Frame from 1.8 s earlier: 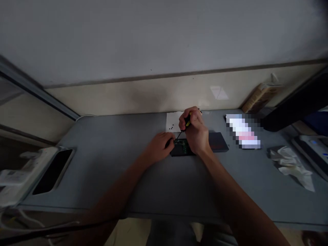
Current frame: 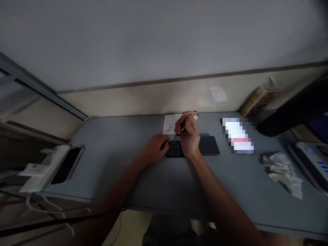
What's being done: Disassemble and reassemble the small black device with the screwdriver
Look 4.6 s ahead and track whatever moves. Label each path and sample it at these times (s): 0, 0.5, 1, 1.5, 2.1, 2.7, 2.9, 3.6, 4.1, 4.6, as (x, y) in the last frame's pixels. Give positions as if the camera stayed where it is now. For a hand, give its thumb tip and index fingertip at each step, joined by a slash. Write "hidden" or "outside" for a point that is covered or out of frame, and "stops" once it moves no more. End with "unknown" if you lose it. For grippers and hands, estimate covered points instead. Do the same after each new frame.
black and yellow screwdriver: (181, 130) (177, 129) (177, 128) (177, 129) (177, 129) (175, 131) (175, 131) (175, 129) (174, 130) (181, 129)
right hand: (187, 115)/(182, 124) (185, 115)/(181, 125) (185, 114)/(182, 123) (182, 115)/(179, 124) (183, 115)/(179, 125) (181, 117)/(178, 125) (180, 117)/(177, 126) (181, 117)/(178, 125) (181, 117)/(178, 126) (195, 111)/(189, 122)

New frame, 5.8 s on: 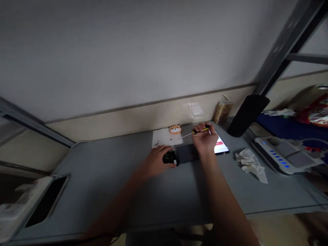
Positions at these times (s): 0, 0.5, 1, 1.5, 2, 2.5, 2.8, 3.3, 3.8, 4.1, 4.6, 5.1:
black and yellow screwdriver: (198, 132) (190, 132) (180, 134) (182, 137) (178, 138) (184, 135) (196, 133) (193, 150) (186, 146) stops
green circuit board: (171, 157) (167, 156) (165, 153) (168, 156) (171, 160) (179, 175) stops
black device cover: (188, 153) (188, 153) (188, 153) (188, 153) (188, 153) (188, 153) (188, 153) (184, 156) (182, 153) stops
left hand: (173, 163)/(172, 148) (171, 166)/(170, 152) (169, 159)/(167, 145) (170, 162)/(169, 145) (176, 170)/(172, 150) (183, 186)/(184, 164) (156, 150)/(160, 152) (156, 152)/(159, 154) (153, 154)/(158, 152) stops
right hand: (210, 123)/(208, 126) (198, 118)/(195, 125) (178, 130)/(177, 137) (184, 126)/(182, 135) (180, 126)/(179, 134) (189, 121)/(187, 130) (194, 121)/(197, 128) (185, 155)/(186, 152) (182, 157)/(182, 149) (181, 149)/(182, 148) stops

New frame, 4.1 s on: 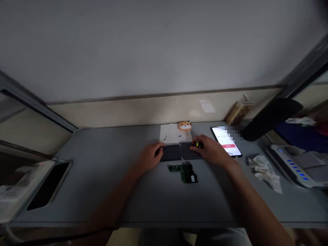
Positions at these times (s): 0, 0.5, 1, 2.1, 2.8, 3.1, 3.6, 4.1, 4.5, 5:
black and yellow screwdriver: (197, 144) (196, 145) (196, 144) (197, 145) (193, 148) (192, 148) (193, 150) (194, 150) (195, 146) (194, 146)
right hand: (191, 147)/(191, 145) (190, 147)/(191, 145) (191, 148)/(191, 145) (207, 127)/(196, 131) (198, 128)/(192, 144) (195, 127)/(190, 143) (198, 127)/(191, 144) (200, 127)/(194, 144) (200, 126)/(194, 142) (198, 126)/(195, 140)

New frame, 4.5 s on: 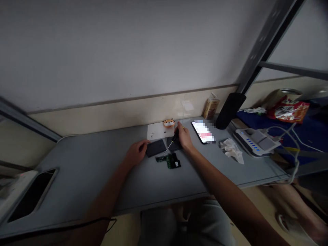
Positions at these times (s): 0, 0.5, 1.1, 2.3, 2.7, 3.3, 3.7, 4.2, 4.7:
black and yellow screwdriver: (175, 137) (174, 137) (175, 136) (178, 130) stops
left hand: (145, 145)/(150, 145) (147, 145)/(151, 145) (147, 146)/(152, 147) (147, 147)/(152, 148) (147, 145)/(151, 145) (142, 142)/(145, 140) (142, 140)/(144, 142) (151, 132)/(152, 134) (147, 138)/(150, 136)
right hand: (177, 120)/(174, 133) (176, 120)/(174, 132) (177, 120)/(174, 131) (189, 118)/(180, 128) (189, 117)/(181, 128) (183, 117)/(179, 129) (182, 116)/(178, 129) (186, 117)/(180, 129) (183, 117)/(179, 130)

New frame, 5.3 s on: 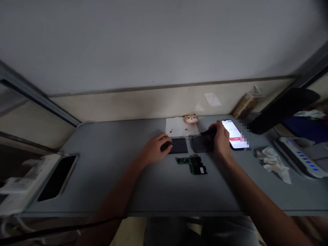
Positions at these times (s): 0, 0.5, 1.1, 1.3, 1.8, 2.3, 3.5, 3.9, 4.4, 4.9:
black and yellow screwdriver: (207, 133) (207, 133) (209, 128) (211, 128) (244, 131) (207, 173) (192, 144) (189, 146) (189, 146) (197, 141)
green circuit board: (195, 164) (195, 164) (195, 164) (195, 164) (195, 164) (191, 164) (180, 142) (178, 143) (177, 143) (181, 146)
left hand: (171, 145)/(173, 143) (168, 139)/(170, 136) (167, 140)/(170, 136) (168, 139)/(170, 137) (164, 138)/(168, 137) (161, 141)/(162, 143) (160, 140)/(162, 139) (163, 143)/(165, 142) stops
right hand: (219, 117)/(209, 130) (219, 117)/(209, 130) (224, 117)/(212, 127) (227, 113)/(217, 125) (227, 126)/(224, 133) (197, 180)/(195, 167) (183, 149)/(184, 144) (181, 151)/(181, 145) (180, 151)/(180, 144) (189, 138)/(185, 138)

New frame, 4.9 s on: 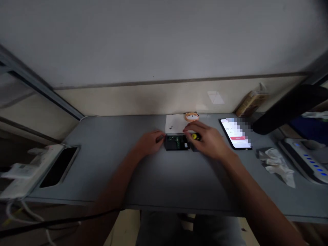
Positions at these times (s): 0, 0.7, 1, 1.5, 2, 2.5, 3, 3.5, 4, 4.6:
black and yellow screwdriver: (196, 137) (207, 122) (204, 123) (207, 122) (206, 122) (206, 123) (208, 124) (210, 124) (205, 127) (202, 129)
left hand: (162, 138)/(166, 137) (180, 148)/(182, 133) (180, 149)/(182, 134) (180, 149)/(182, 134) (180, 149)/(182, 135) (180, 149)/(182, 135) (180, 150)/(182, 135) (181, 150)/(183, 134) (178, 138)/(178, 137) (179, 141)/(179, 143)
right hand: (188, 134)/(184, 133) (210, 112)/(202, 123) (207, 112)/(200, 123) (215, 108)/(204, 121) (214, 109)/(204, 122) (214, 110)/(204, 122) (218, 108)/(207, 123) (224, 106)/(209, 123) (215, 108)/(204, 125) (205, 117)/(203, 123)

